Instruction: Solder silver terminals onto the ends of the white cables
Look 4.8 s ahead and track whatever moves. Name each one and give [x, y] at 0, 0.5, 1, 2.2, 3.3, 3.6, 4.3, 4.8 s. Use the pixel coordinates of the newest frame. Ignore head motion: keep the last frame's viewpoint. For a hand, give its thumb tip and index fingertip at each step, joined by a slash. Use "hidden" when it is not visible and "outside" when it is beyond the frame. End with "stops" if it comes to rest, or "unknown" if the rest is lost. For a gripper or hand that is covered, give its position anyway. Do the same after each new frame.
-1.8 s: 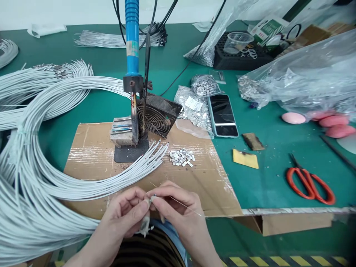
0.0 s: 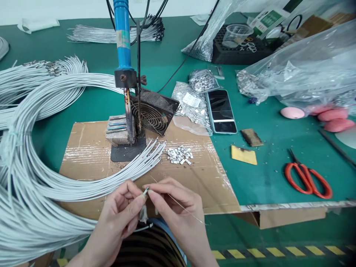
white cable: [144, 194] [144, 197] [131, 207] [130, 206] [127, 196] [124, 189] stops
small silver terminal: hidden hidden hidden hidden hidden hidden [191, 158] [181, 168]
thin solder wire: [178, 202] [179, 200] [182, 205] [169, 199] [184, 187] [201, 185] [235, 182] [208, 186]
left hand: [149, 191]/[140, 205] [151, 193]/[143, 204] [148, 197]/[139, 211] [147, 193]/[145, 200] [147, 186]/[142, 190] [138, 177]/[131, 180] [139, 177]/[135, 178] [142, 176]/[138, 180]
right hand: [148, 191]/[143, 187] [149, 193]/[147, 195] [151, 199]/[146, 208] [152, 189]/[156, 205] [167, 170]/[171, 194] [252, 159]/[212, 169] [194, 157]/[193, 161] [180, 169]/[182, 168]

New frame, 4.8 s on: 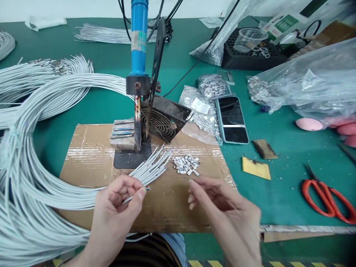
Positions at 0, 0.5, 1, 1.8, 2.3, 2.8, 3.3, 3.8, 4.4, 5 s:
white cable: [127, 200] [131, 204] [131, 208] [130, 209] [129, 208] [131, 206] [133, 205] [134, 203] [125, 184] [120, 169]
small silver terminal: [191, 182] [152, 201] [150, 195] [155, 200] [165, 194] [155, 198] [155, 200] [155, 199] [146, 174] [141, 157]
thin solder wire: [221, 205] [186, 212] [185, 234] [193, 215] [206, 215] [200, 218] [201, 217] [200, 217] [184, 200] [176, 188]
left hand: [148, 189]/[143, 193] [148, 193]/[147, 199] [154, 191]/[145, 201] [153, 196]/[145, 203] [154, 198]/[146, 202] [155, 198]/[148, 203] [156, 198]/[149, 205] [155, 197]/[150, 204] [142, 175]/[139, 181] [136, 159]/[135, 163]
right hand: [189, 183]/[191, 181] [152, 192]/[146, 194] [150, 201]/[144, 201] [154, 200]/[152, 199] [168, 190]/[166, 193] [159, 194]/[155, 192] [157, 197]/[153, 191] [157, 195]/[153, 189] [175, 177]/[167, 179] [155, 167]/[155, 179]

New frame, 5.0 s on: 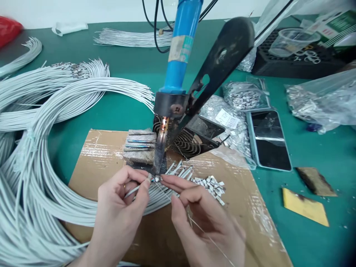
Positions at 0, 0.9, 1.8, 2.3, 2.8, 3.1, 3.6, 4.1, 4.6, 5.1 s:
thin solder wire: [203, 231] [200, 217] [202, 223] [202, 222] [205, 218] stops
left hand: [152, 181]/[150, 187] [150, 176]/[149, 181] [146, 176]/[147, 182] [148, 179]/[147, 183] [149, 177]/[150, 184] [150, 177]/[149, 183] [148, 177]/[147, 182] stops
right hand: [173, 194]/[175, 212] [173, 185]/[177, 206] [171, 185]/[174, 204] [171, 186]/[174, 205] [172, 183]/[177, 203] [171, 184]/[175, 202] stops

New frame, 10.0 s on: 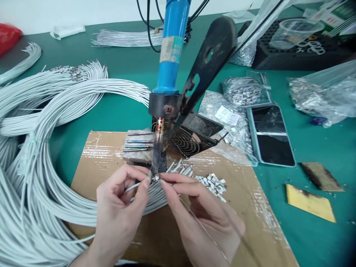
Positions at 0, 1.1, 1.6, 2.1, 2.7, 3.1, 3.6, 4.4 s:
white cable: [132, 187] [132, 187] [132, 187] [132, 187] [132, 186] [134, 201] [147, 242] [152, 255]
small silver terminal: [156, 178] [155, 176] [155, 176] [155, 177] [155, 176] [158, 185] [163, 223] [168, 238]
thin solder wire: [196, 219] [194, 219] [193, 217] [193, 218] [192, 218] [206, 225] [208, 254] outside
left hand: [151, 181]/[151, 186] [146, 175]/[148, 183] [146, 174]/[148, 182] [146, 174]/[147, 181] [147, 176]/[148, 184] [154, 190]/[151, 193] [167, 235]/[155, 239] [171, 248]/[160, 255]
right hand: [166, 182]/[166, 196] [165, 183]/[167, 197] [164, 182]/[164, 195] [163, 183]/[165, 195] [164, 183]/[165, 196] [178, 181]/[171, 187] [165, 211]/[170, 234] [172, 228]/[176, 247]

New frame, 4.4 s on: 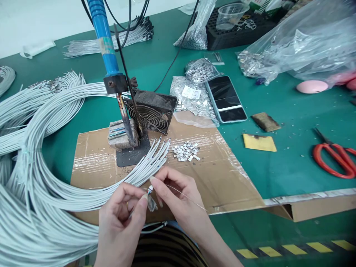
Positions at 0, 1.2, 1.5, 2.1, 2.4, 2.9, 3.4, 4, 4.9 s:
white cable: [140, 202] [134, 205] [136, 194] [130, 209] [131, 212] [132, 211] [133, 210] [133, 209] [132, 207]
small silver terminal: [151, 188] [147, 185] [145, 184] [147, 188] [150, 189] [151, 189] [152, 189] [152, 188] [150, 186]
thin solder wire: [185, 196] [178, 197] hidden hidden hidden [219, 226] [218, 226] [217, 226] hidden
red-handled scissors: [333, 154] [333, 154] [333, 154] [312, 170] [190, 239] [175, 231] [175, 229] [175, 228] hidden
left hand: [154, 195]/[147, 202] [150, 188]/[145, 196] [146, 191]/[137, 193] [146, 195]/[146, 198] [147, 197]/[148, 198] [149, 197]/[150, 198] [149, 197]/[150, 198] [149, 196]/[150, 198] [148, 192]/[149, 197]
right hand: [150, 177]/[159, 194] [148, 185]/[148, 192] [238, 160]/[191, 175] [280, 162]/[280, 167] [192, 229]/outside [181, 223]/[176, 260] unknown

